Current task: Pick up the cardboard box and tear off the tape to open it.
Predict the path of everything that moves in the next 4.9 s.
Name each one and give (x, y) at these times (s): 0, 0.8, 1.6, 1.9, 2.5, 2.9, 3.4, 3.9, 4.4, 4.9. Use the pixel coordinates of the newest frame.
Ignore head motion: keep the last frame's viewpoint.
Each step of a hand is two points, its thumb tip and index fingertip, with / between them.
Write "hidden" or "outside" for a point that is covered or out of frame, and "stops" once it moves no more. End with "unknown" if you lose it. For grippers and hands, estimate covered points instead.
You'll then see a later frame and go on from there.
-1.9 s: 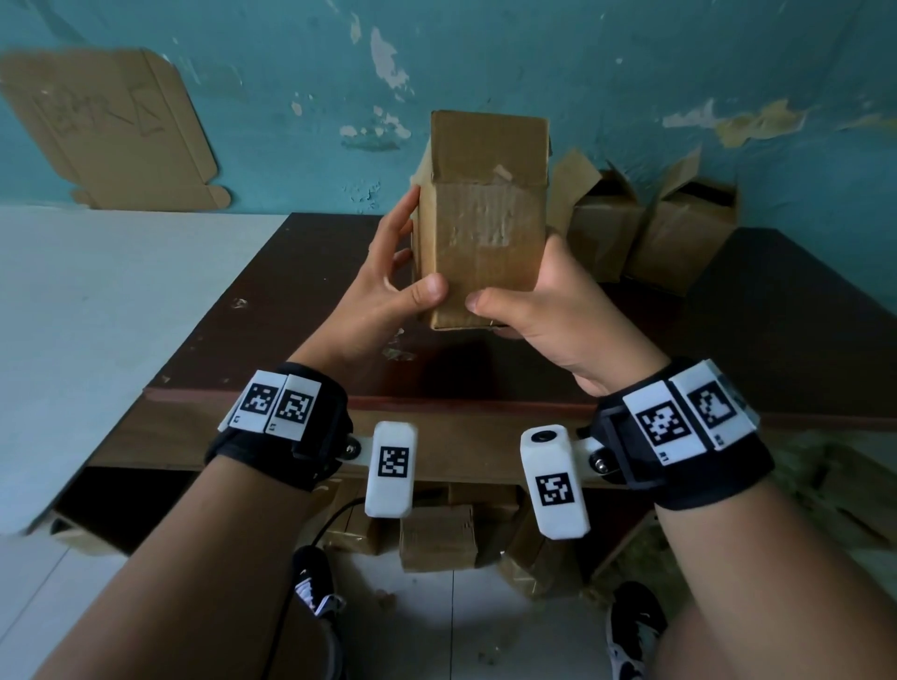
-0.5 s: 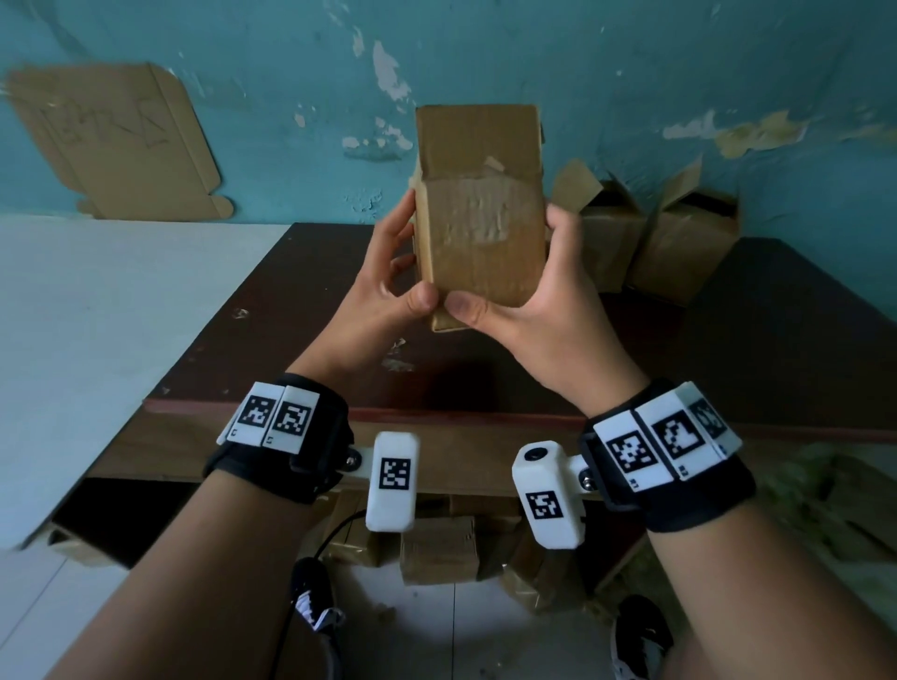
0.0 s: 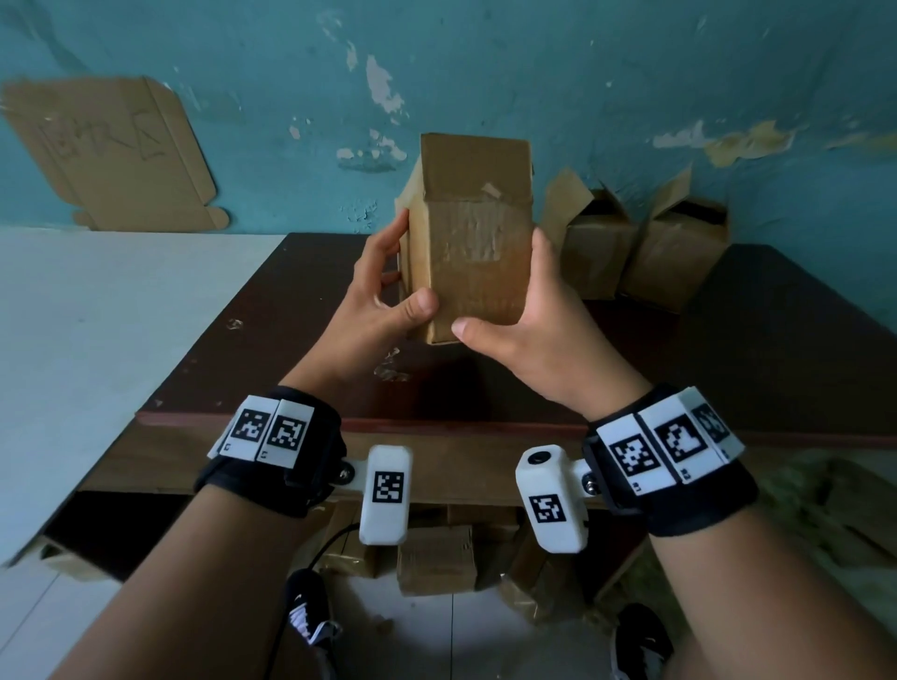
left hand: (441, 293)/(409, 214) (469, 299)/(425, 213) (467, 294)/(419, 213) (458, 289)/(418, 207) (453, 294)/(408, 216) (436, 270)/(399, 211) (453, 294)/(402, 209) (477, 315)/(414, 216) (466, 296)/(403, 205) (468, 301)/(405, 206)
right hand: (455, 319)/(534, 221) (470, 319)/(546, 226) (470, 321)/(526, 239) (443, 316)/(526, 225) (465, 305)/(528, 212) (482, 299)/(522, 206) (458, 298)/(500, 241) (479, 319)/(516, 251) (473, 304)/(501, 242) (479, 314)/(500, 247)

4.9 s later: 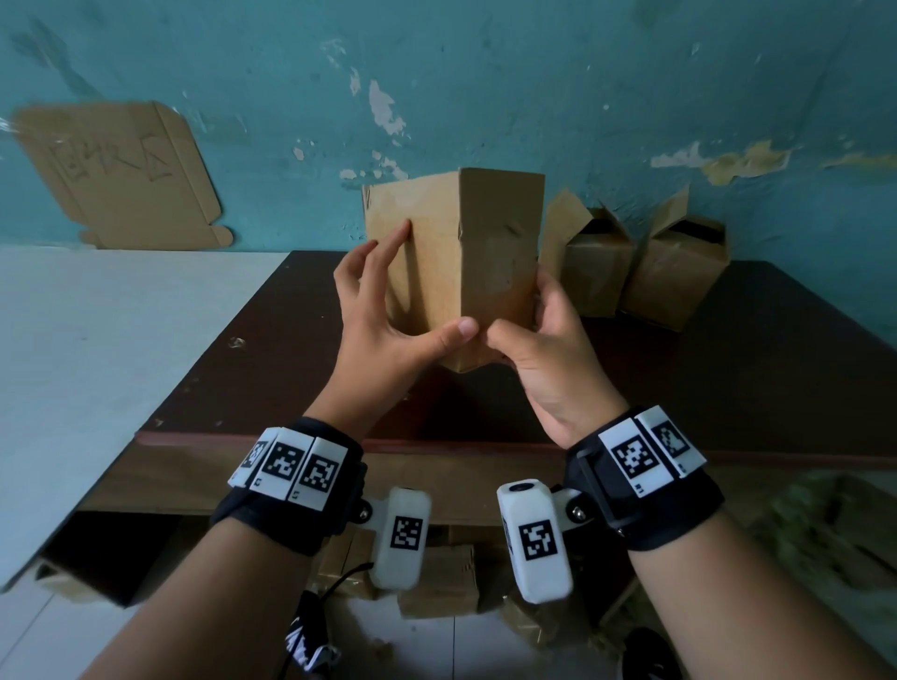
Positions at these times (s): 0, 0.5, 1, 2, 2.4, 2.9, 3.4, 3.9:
small brown cardboard box: (457, 264) (425, 243) (433, 239) (442, 246) (447, 252) (414, 245) stops
left hand: (468, 322)/(406, 228) (448, 304)/(376, 214) (470, 335)/(405, 230) (478, 346)/(418, 243) (482, 350)/(422, 249) (442, 308)/(360, 228) (458, 319)/(379, 232) (449, 300)/(365, 226)
right hand: (479, 335)/(500, 267) (503, 315)/(513, 286) (468, 340)/(464, 346) (475, 352)/(472, 355) (478, 348)/(469, 361) (483, 332)/(472, 342) (475, 330)/(466, 344) (485, 326)/(474, 340)

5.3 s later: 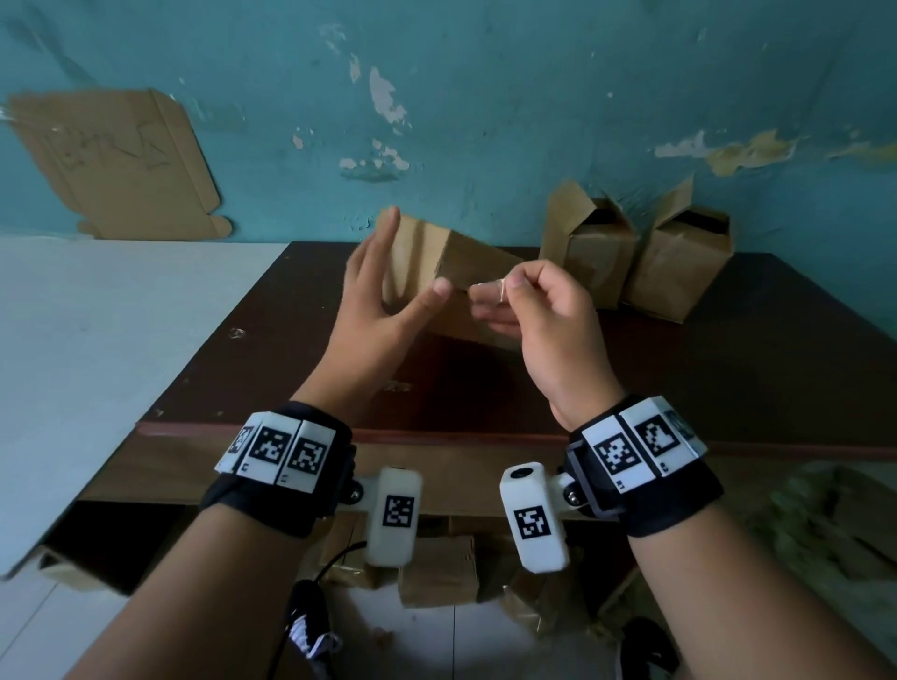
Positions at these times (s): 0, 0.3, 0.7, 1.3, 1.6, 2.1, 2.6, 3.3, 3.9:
small brown cardboard box: (451, 278) (477, 297) (463, 293) (453, 284) (447, 288) (424, 289) (436, 293) (454, 292) (433, 300)
wide strip of clear packing tape: (493, 290) (483, 301) (499, 285) (515, 273) (526, 279) (546, 289) (516, 301) (548, 293) (542, 297)
left hand: (445, 281)/(396, 211) (450, 290)/(429, 238) (427, 282)/(410, 246) (413, 276)/(404, 248) (403, 278)/(395, 248) (390, 280)/(377, 246) (394, 280)/(385, 247) (405, 277)/(385, 230) (381, 286)/(365, 233)
right hand: (513, 278)/(499, 289) (502, 281)/(488, 293) (548, 265)/(524, 277) (594, 260)/(577, 262) (606, 264)/(594, 263) (637, 279)/(613, 273) (494, 293)/(523, 273) (529, 287)/(547, 343) (540, 278)/(521, 307)

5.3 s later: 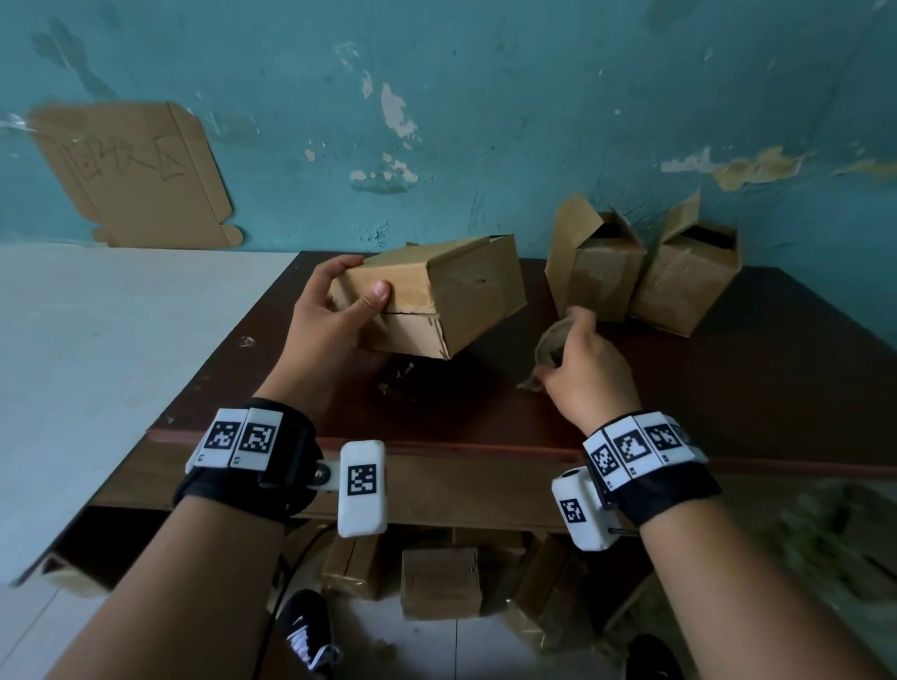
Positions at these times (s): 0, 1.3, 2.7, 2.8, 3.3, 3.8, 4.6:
small brown cardboard box: (432, 294) (425, 293) (425, 296) (427, 296) (430, 297) (435, 300) (481, 302)
wide strip of clear packing tape: (548, 351) (504, 368) (499, 379) (503, 391) (508, 380) stops
left hand: (390, 284)/(372, 264) (397, 281)/(373, 254) (399, 286)/(372, 258) (400, 286)/(373, 258) (402, 285)/(376, 257) (410, 285)/(385, 256) (415, 282)/(405, 272)
right hand: (539, 365)/(572, 310) (486, 383)/(511, 337) (534, 327)/(540, 371) (537, 341)/(544, 371) (532, 342)/(524, 348) (540, 317)/(529, 331) (536, 297)/(556, 286)

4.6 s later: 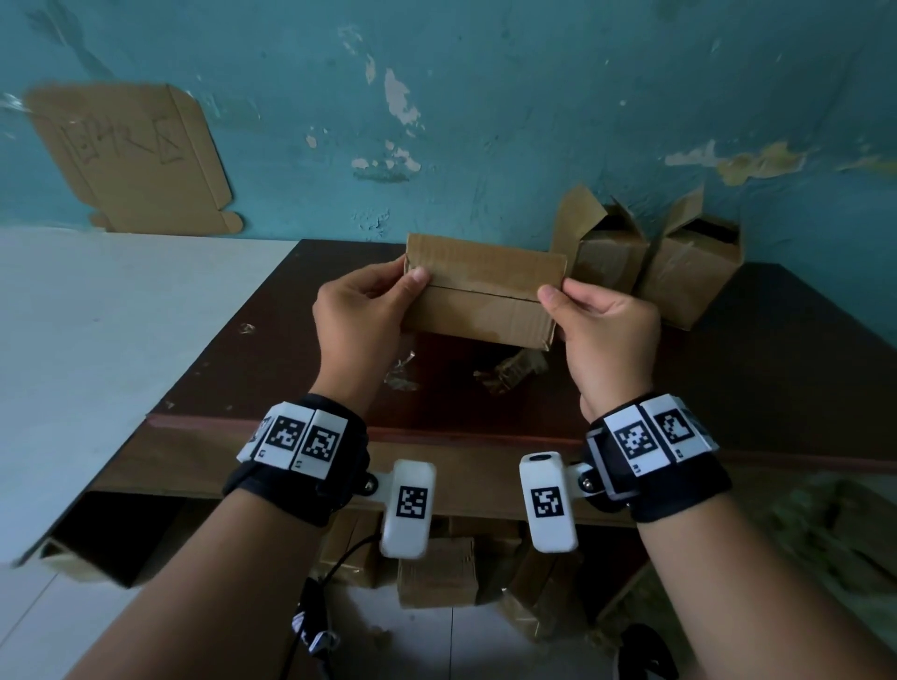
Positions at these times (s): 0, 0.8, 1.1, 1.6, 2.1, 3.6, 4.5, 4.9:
small brown cardboard box: (484, 292) (500, 279) (485, 292) (484, 296) (488, 297) (489, 294) (494, 303) (502, 300)
narrow strip of clear packing tape: hidden hidden hidden hidden (550, 290) (543, 278) (516, 292) (511, 289)
left hand: (418, 270)/(408, 260) (446, 276)/(440, 268) (473, 326)/(427, 223) (465, 323)/(430, 242) (466, 363)/(482, 265) (458, 352)/(471, 257) (501, 314)/(508, 269) (501, 290)/(499, 284)
right hand: (539, 287)/(559, 277) (568, 295)/(583, 294) (548, 290)/(562, 293) (552, 290)/(561, 280) (555, 285)/(560, 292) (566, 250)/(547, 246) (530, 287)/(538, 250) (522, 283)/(533, 249)

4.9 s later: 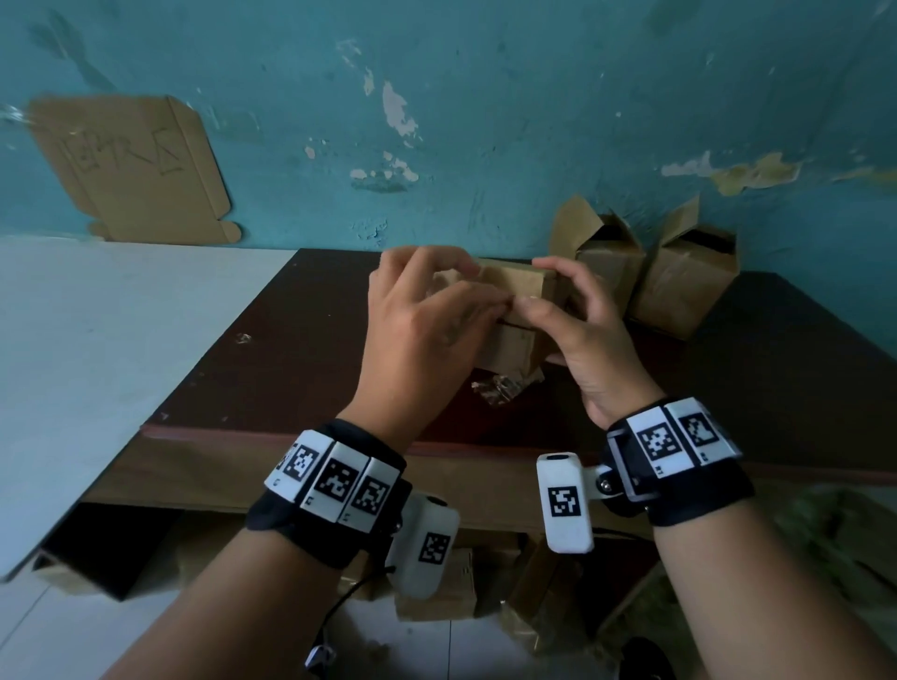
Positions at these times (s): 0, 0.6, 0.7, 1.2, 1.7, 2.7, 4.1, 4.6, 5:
small brown cardboard box: (498, 311) (507, 297) (506, 301) (528, 294) (508, 304) (521, 295) (537, 300) (524, 308) (524, 306)
narrow strip of clear packing tape: (507, 300) (440, 272) (442, 275) (454, 262) (474, 295) (389, 280) (440, 376) (461, 376) (436, 368)
left hand: (497, 301)/(495, 295) (405, 272)/(408, 271) (399, 271)/(405, 274) (392, 242)/(414, 257) (465, 295)/(467, 267) (357, 247)/(362, 248) (410, 369)/(425, 371) (435, 373)/(441, 387) (409, 356)/(431, 359)
right hand: (518, 294)/(529, 260) (572, 278)/(561, 257) (575, 278)/(561, 254) (594, 276)/(576, 265) (568, 280)/(560, 252) (596, 276)/(575, 259) (610, 275)/(580, 265) (590, 279)/(571, 268) (589, 279)/(570, 268)

